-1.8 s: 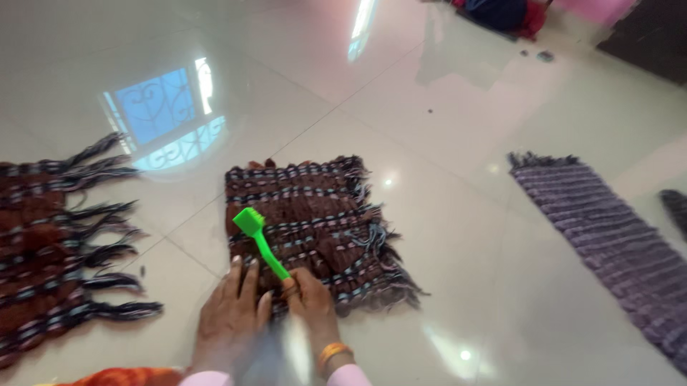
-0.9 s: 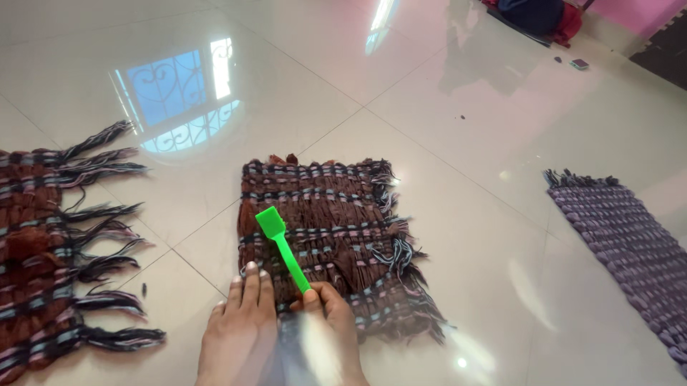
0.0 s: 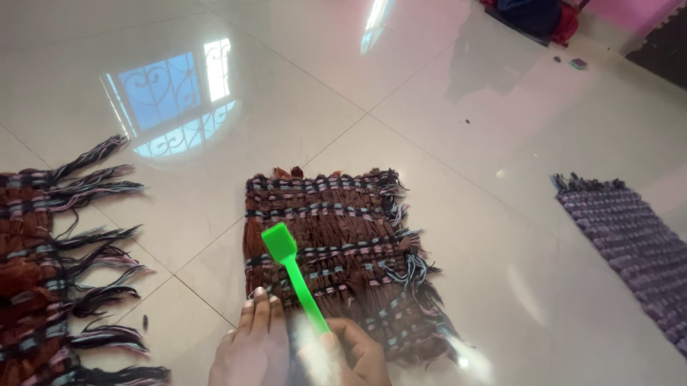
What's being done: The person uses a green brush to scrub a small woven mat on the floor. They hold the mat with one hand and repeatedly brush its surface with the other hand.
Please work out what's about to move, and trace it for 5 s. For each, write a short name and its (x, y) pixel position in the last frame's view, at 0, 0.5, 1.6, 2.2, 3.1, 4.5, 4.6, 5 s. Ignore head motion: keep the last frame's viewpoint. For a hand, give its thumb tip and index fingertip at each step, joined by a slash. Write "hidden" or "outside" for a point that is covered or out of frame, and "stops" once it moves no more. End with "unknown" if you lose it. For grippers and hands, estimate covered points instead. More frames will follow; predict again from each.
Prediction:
green plastic scrub brush: (295, 274) (288, 256) (307, 261) (277, 276) (301, 272) (320, 255) (269, 280) (275, 276)
left hand: (278, 329)/(273, 292) (280, 332)/(276, 295) (282, 329)/(278, 294) (285, 332)/(282, 296) (263, 345)/(256, 304) (261, 337)/(254, 300) stops
right hand: (321, 334)/(313, 329) (315, 321)/(306, 320) (335, 316)/(330, 312) (310, 329)/(307, 318) (305, 329)/(307, 321) (302, 328)/(310, 322) (291, 344)/(289, 327) (291, 342)/(292, 330)

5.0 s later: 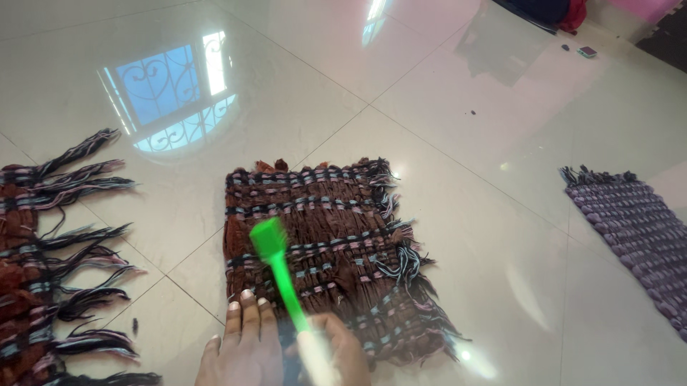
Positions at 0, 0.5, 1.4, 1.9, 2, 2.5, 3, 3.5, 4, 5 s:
green plastic scrub brush: (282, 272) (305, 269) (327, 264) (322, 265) (320, 267) (320, 266) (323, 264) (331, 248) (306, 256) (308, 254)
left hand: (273, 336)/(262, 298) (270, 334)/(262, 298) (268, 340)/(259, 304) (277, 331)/(273, 290) (279, 331)/(273, 287) (288, 330)/(275, 286) (290, 330)/(279, 280) (289, 332)/(279, 279) (289, 334)/(284, 277) (294, 326)/(284, 285)
right hand: (300, 339)/(301, 327) (311, 330)/(315, 334) (337, 317)/(336, 314) (323, 317)/(319, 310) (320, 321)/(315, 314) (320, 314)/(310, 313) (332, 312)/(321, 318) (334, 302)/(323, 307) (330, 309)/(325, 313) (320, 308)/(312, 315)

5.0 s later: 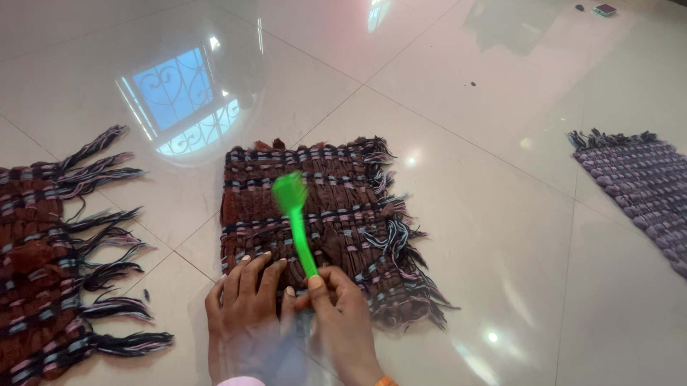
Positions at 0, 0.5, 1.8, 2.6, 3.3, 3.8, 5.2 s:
green plastic scrub brush: (297, 225) (313, 233) (334, 229) (363, 201) (330, 230) (335, 232) (329, 222)
right hand: (310, 275)/(304, 283) (327, 277)/(319, 284) (347, 267)/(336, 272) (351, 260)/(341, 258) (334, 271)/(326, 281) (339, 272)/(330, 282) (349, 258)/(336, 268)

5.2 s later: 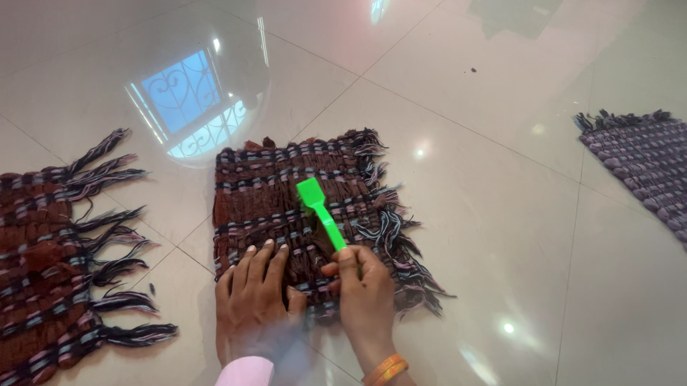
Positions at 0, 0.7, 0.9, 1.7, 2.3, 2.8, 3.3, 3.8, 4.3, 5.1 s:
green plastic scrub brush: (323, 214) (331, 221) (380, 191) (324, 219) (343, 216) (378, 203) (368, 200) (342, 220) (361, 216) (370, 215)
right hand: (344, 249)/(332, 260) (347, 260)/(339, 269) (366, 240)/(356, 241) (335, 254)/(327, 264) (356, 252)/(349, 262) (373, 242)/(364, 256) (358, 244)/(352, 254) (352, 254)/(347, 260) (372, 252)/(366, 262) (381, 250)/(373, 262)

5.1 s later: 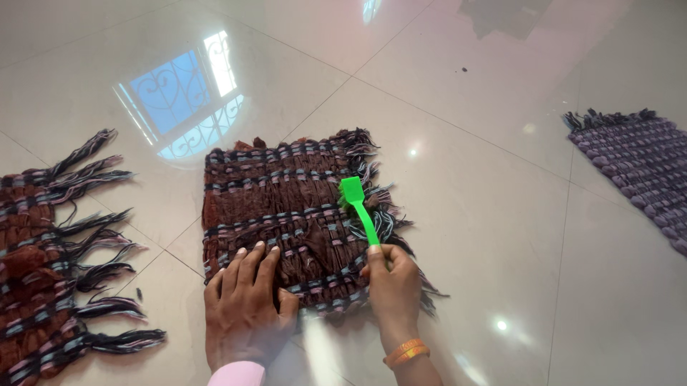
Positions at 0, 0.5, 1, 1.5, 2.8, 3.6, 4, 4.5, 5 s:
green plastic scrub brush: (363, 212) (375, 211) (408, 201) (325, 198) (241, 233) (257, 236) (276, 211) (254, 226) (299, 217)
left hand: (282, 291)/(272, 243) (282, 292)/(272, 242) (283, 292)/(272, 244) (294, 287)/(279, 245) (265, 293)/(255, 260) stops
right hand: (374, 246)/(367, 259) (383, 243)/(374, 255) (393, 238)/(384, 246) (326, 249)/(321, 249) (265, 274)/(262, 283) (272, 276)/(269, 285) (288, 261)/(286, 264) (277, 270)/(277, 274) (313, 260)/(309, 269)

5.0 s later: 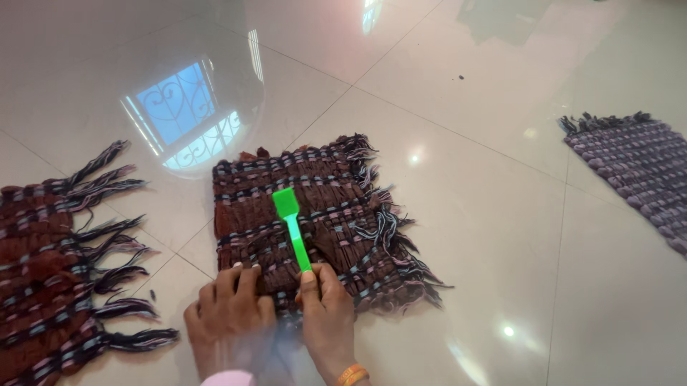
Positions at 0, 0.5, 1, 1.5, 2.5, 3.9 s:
green plastic scrub brush: (293, 229) (277, 217) (309, 231) (279, 241) (291, 236) (318, 221)
left hand: (260, 302)/(249, 271) (269, 297)/(264, 262) stops
right hand: (308, 273)/(304, 282) (293, 271)/(284, 276) (321, 273)/(313, 281) (302, 282)/(297, 294) (307, 273)/(305, 288) (321, 262)/(316, 270)

